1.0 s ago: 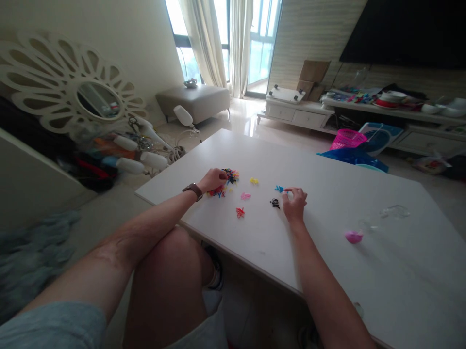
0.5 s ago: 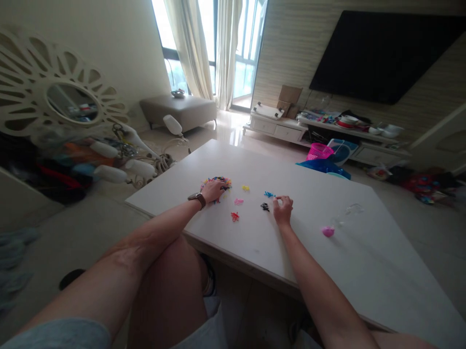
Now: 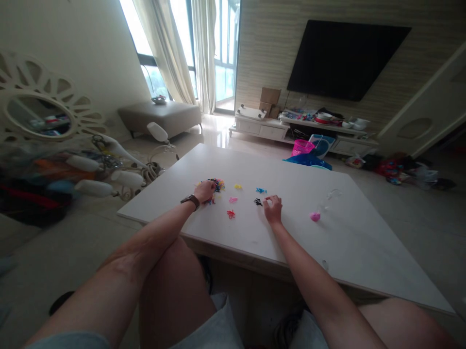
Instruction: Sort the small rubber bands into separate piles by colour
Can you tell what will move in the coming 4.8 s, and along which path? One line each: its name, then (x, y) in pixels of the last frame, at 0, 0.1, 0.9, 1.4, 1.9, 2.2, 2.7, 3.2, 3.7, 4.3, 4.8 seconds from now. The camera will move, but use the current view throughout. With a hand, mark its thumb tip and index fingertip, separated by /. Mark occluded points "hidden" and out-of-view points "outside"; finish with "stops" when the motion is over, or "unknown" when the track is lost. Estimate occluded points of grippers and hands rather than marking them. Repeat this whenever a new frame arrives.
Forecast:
small black rubber band: hidden hidden hidden (222, 193) (221, 196) (224, 193) (239, 199) (245, 200) stops
left hand: (213, 189)/(215, 191) (213, 188)/(214, 191) (210, 190)/(210, 191) (217, 195)/(218, 195) (216, 199)/(218, 200) (220, 195)/(220, 196) (237, 200)/(236, 202) (243, 201)/(243, 202) (241, 201)/(241, 202) stops
right hand: (265, 198)/(265, 201) (265, 198)/(264, 202) (262, 199)/(262, 202) (261, 199)/(262, 203) (261, 200)/(262, 203) (261, 200)/(261, 203) (248, 211)/(246, 204) stops

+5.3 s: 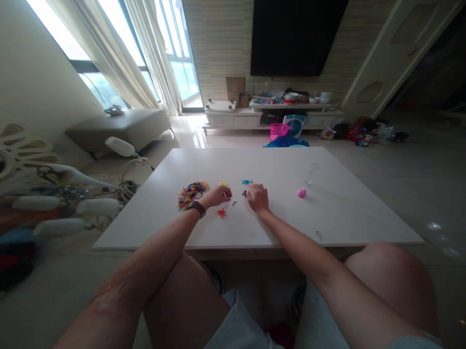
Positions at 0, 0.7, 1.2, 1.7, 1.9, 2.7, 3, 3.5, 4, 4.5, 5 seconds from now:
small black rubber band: (234, 204) (235, 203) (235, 202) (233, 198) (233, 198) (250, 192) hidden hidden hidden hidden hidden
left hand: (229, 200)/(230, 199) (231, 204)/(233, 204) (229, 202)/(234, 202) (228, 198)/(232, 198) (229, 198)/(232, 198) (224, 190)/(225, 191) (220, 190)/(220, 191) (219, 192)/(219, 191) (217, 192)/(219, 192) (222, 193)/(222, 185) (209, 185)/(211, 179)
right hand: (248, 191)/(245, 186) (250, 190)/(248, 189) (241, 197)/(241, 200) (237, 207)/(233, 203) (236, 207)/(232, 203) (251, 188)/(248, 191) (247, 190)/(246, 194) stops

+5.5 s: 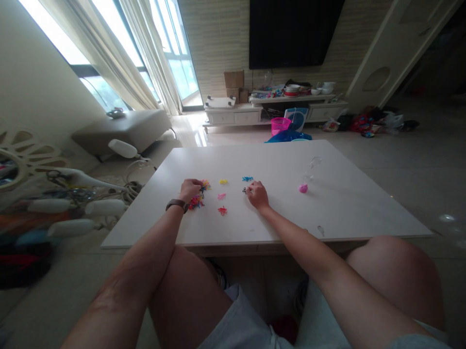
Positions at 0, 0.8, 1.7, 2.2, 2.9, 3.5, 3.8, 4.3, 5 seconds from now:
left hand: (200, 189)/(203, 185) (206, 192)/(208, 190) (209, 189)/(210, 186) (223, 192)/(222, 185) (230, 196)/(233, 187) (231, 198)/(236, 188) (228, 192)/(231, 184) (202, 184)/(204, 179) (207, 195)/(211, 195)
right hand: (247, 187)/(246, 193) (247, 188)/(246, 194) (247, 187)/(245, 194) (241, 194)/(241, 196) (238, 199)/(233, 191) (237, 200)/(233, 190) (244, 190)/(242, 184) (247, 188)/(248, 180) (247, 188)/(246, 184)

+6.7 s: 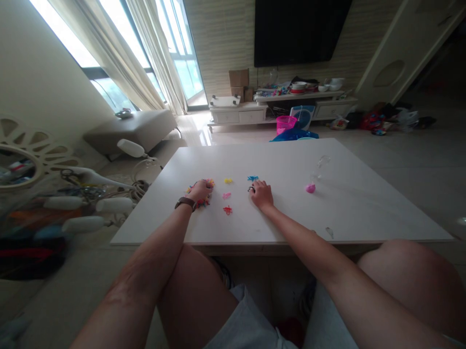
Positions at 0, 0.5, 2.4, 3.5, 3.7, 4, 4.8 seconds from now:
small red rubber band: hidden hidden hidden hidden hidden (220, 192) (236, 193)
right hand: (252, 188)/(251, 187) (252, 188)/(251, 187) (252, 189)/(251, 190) (253, 189)/(251, 189) (253, 189)/(251, 189) (248, 192)/(246, 190) (241, 200)/(236, 194)

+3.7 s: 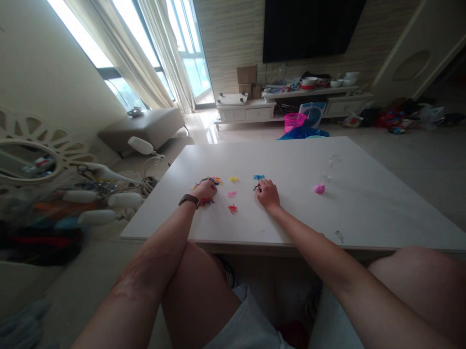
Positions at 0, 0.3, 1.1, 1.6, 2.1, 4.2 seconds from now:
small red rubber band: hidden (225, 190) (241, 192) (235, 198) (233, 205) hidden
left hand: (215, 194)/(215, 193) (225, 189)/(225, 188) (243, 193)/(240, 191) (237, 196)/(234, 197) (230, 206)/(232, 204) unknown
right hand: (258, 188)/(257, 188) (254, 191)/(252, 189) (246, 199)/(242, 193) (263, 182)/(259, 187) (263, 182)/(262, 191) (262, 182)/(262, 191)

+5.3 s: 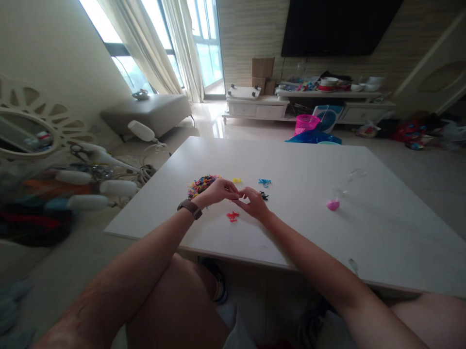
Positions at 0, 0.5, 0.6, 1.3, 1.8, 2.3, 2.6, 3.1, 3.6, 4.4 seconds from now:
small black rubber band: (239, 196) (243, 193) (245, 191) (241, 191) (249, 186) (249, 187) (265, 184) (262, 187) stops
small pink rubber band: hidden hidden hidden (240, 191) (229, 184) (230, 193) (229, 193) (232, 194) stops
left hand: (241, 197)/(237, 195) (246, 191)/(241, 193) (247, 190)/(243, 192) (244, 189)/(240, 191) (233, 181)/(229, 182) (230, 196)/(230, 192) (228, 193)/(229, 190) (233, 196)/(233, 195) stops
right hand: (235, 201)/(237, 199) (243, 192)/(243, 195) (244, 191)/(244, 193) (242, 192)/(243, 192) (249, 188)/(250, 189) (250, 187)/(251, 188) (264, 178)/(265, 180) (263, 184)/(265, 185) (260, 189)/(262, 191) (262, 187)/(263, 189)

